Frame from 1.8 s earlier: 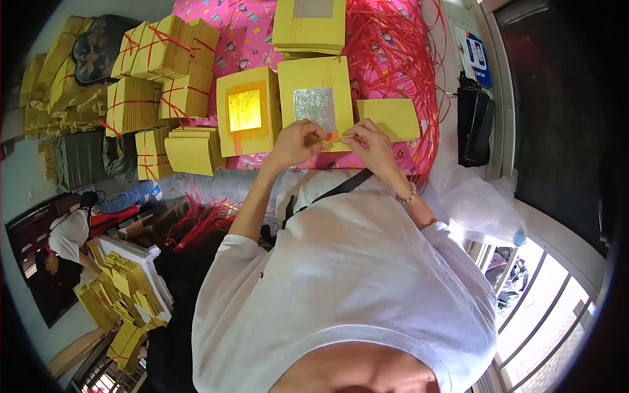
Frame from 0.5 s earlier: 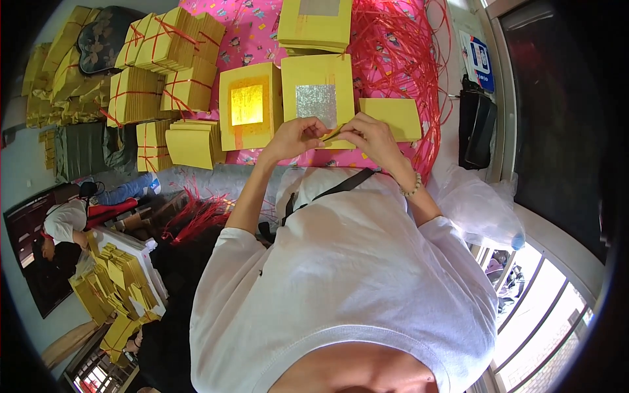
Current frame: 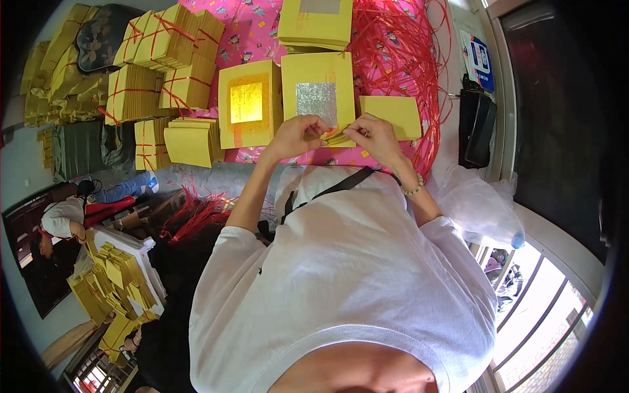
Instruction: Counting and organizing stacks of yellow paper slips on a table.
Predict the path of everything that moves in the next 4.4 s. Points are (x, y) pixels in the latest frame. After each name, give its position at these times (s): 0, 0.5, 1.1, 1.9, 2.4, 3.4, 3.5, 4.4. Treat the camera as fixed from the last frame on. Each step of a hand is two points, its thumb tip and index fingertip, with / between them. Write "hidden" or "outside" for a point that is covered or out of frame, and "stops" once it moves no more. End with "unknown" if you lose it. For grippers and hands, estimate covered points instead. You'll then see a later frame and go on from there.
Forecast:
bunch of yellow paper sheets with silver foil: (317, 98) (317, 99) (316, 98) (304, 82) (313, 100) (338, 119) (342, 121) (336, 97)
left hand: (323, 146)/(325, 131) (325, 147)/(325, 131) (323, 144)/(323, 131) (271, 112)/(266, 108) (280, 112)/(264, 101) (314, 119)/(308, 97) (326, 121)/(322, 92) (328, 105)/(326, 90)
right hand: (350, 133)/(353, 131) (347, 132)/(351, 131) (352, 132)/(355, 122) (370, 69)/(371, 53) (366, 73)/(354, 64) (342, 80)/(322, 75) (341, 85)/(315, 81) (340, 109)/(347, 88)

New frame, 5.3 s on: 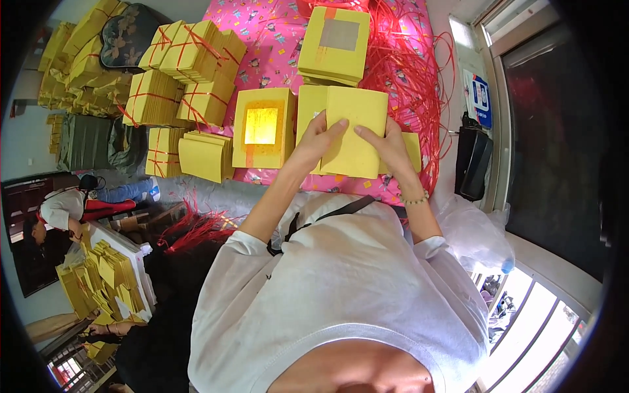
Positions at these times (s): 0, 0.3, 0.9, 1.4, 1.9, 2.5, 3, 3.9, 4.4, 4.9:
bunch of yellow paper sheets with silver foil: (354, 132) (353, 132) (353, 137) (353, 143) (349, 145) (349, 145) (346, 138) (354, 153) (393, 141) (394, 151)
left hand: (346, 121)/(348, 110) (346, 120)/(348, 110) (342, 126)/(341, 113) (340, 132)/(340, 116) (339, 132)/(340, 118) (339, 132)/(342, 120) (336, 127)/(338, 115) (344, 137)/(345, 124) (374, 131)/(369, 115) (374, 139)/(379, 124)
right hand: (358, 129)/(360, 113) (357, 128)/(358, 114) (364, 128)/(359, 120) (380, 116)/(372, 116) (373, 140)/(367, 144) (367, 152)/(360, 154) (364, 160)/(357, 161) (377, 155)/(372, 155) (403, 158)/(398, 157) (397, 165)/(396, 165)

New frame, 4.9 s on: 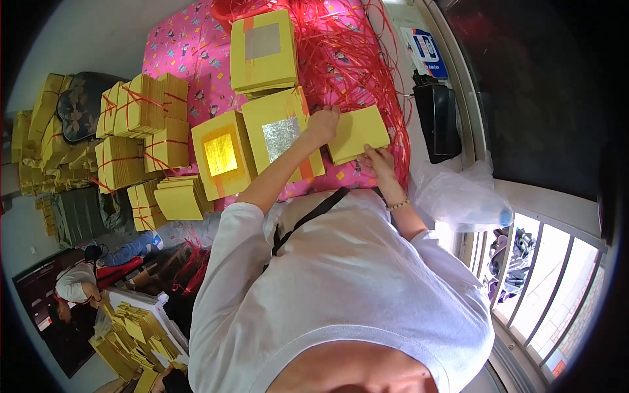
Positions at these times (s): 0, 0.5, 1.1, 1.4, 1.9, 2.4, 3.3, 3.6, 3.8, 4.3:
left hand: (333, 128)/(334, 112) (333, 130)/(334, 115) (334, 133)/(333, 124) (334, 133)/(331, 124) (318, 136)/(318, 124) (291, 183)/(286, 170) stops
right hand: (365, 146)/(364, 146) (362, 151)/(362, 156) (354, 152)/(350, 166) (352, 151)/(346, 166) (340, 169)/(345, 167) (320, 176)/(321, 167) stops

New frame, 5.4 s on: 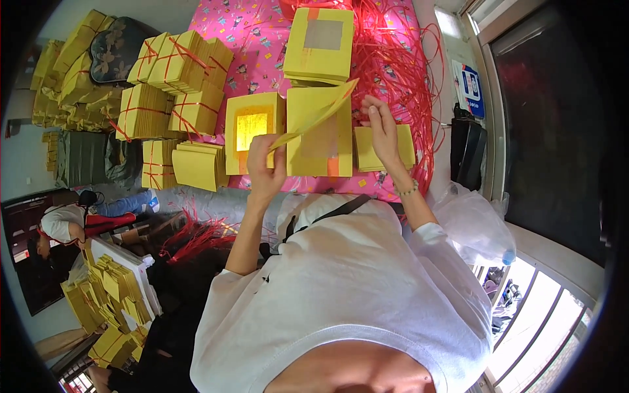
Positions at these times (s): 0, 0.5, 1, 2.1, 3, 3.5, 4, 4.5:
bunch of yellow paper sheets with silver foil: (316, 116) (309, 127) (313, 135) (349, 157) (345, 135) (343, 138) (343, 138) (337, 135)
left hand: (282, 149)/(284, 139) (277, 147)/(271, 137) (278, 148)/(271, 140) (335, 160)/(337, 140) (315, 129)/(319, 111) (325, 135)/(330, 122) (329, 136)/(327, 117) (323, 138)/(319, 121)
right hand: (371, 109)/(363, 99) (369, 110)/(357, 103) (376, 112)/(351, 108) (352, 118)/(330, 119) (353, 135)/(349, 127) (348, 144)/(351, 124) (346, 147)/(350, 124) (339, 147)/(342, 129)

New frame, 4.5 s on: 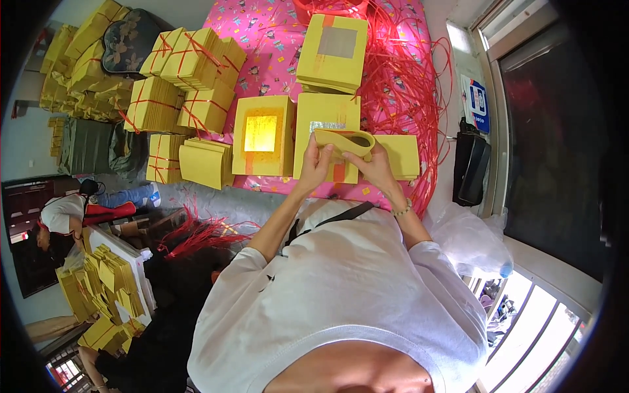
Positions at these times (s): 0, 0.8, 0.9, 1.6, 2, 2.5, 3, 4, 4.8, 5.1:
bunch of yellow paper sheets with silver foil: (345, 142) (345, 137) (345, 136) (347, 143) (341, 147) (340, 152) (338, 150) (342, 135) (376, 148) (390, 152)
left hand: (331, 145)/(328, 127) (334, 126)/(336, 119) (334, 126)/(336, 119) (335, 135)/(334, 121) (329, 138)/(329, 125) (328, 142)/(329, 131) (327, 139)/(328, 130) (331, 121)/(331, 119) (374, 132)/(372, 129) (392, 140)/(389, 130)
right hand: (347, 154)/(351, 137) (352, 133)/(349, 126) (352, 134)/(349, 126) (358, 140)/(355, 127) (361, 130)/(355, 126) (362, 139)/(357, 142) (355, 153)/(351, 158) (357, 158)/(353, 162) (401, 157)/(398, 158) (413, 165)/(408, 167)

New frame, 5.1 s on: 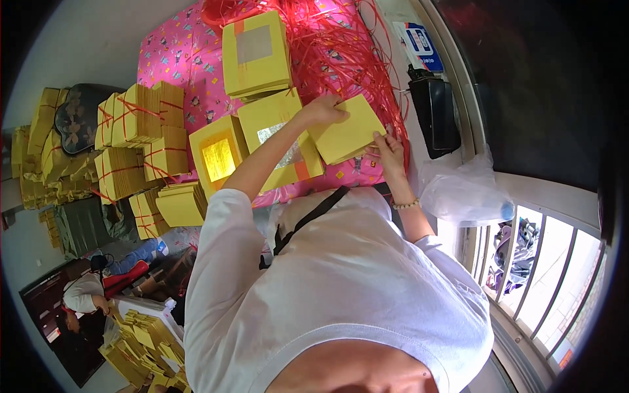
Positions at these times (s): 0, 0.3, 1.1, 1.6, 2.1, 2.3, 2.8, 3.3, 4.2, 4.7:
bunch of yellow paper sheets with silver foil: (276, 139) (276, 139) (276, 139) (276, 139) (276, 139) (276, 139) (276, 141) (276, 141) (276, 136) (282, 151)
left hand: (346, 116)/(341, 106) (353, 120)/(347, 109) (350, 127)/(347, 109) (311, 140)/(309, 128) (295, 185)/(289, 171) (293, 183)/(288, 173) (291, 176)/(288, 173) (291, 176)/(288, 173) (267, 165)/(269, 154) (273, 164)/(274, 155)
right hand: (376, 132)/(372, 136) (377, 136)/(375, 141) (364, 150)/(374, 135) (360, 142)/(365, 128) (321, 177)/(317, 165) (318, 173)/(319, 166) (315, 166)/(317, 164) (314, 165)/(317, 164) (298, 156)/(301, 123) (294, 173)/(290, 122)

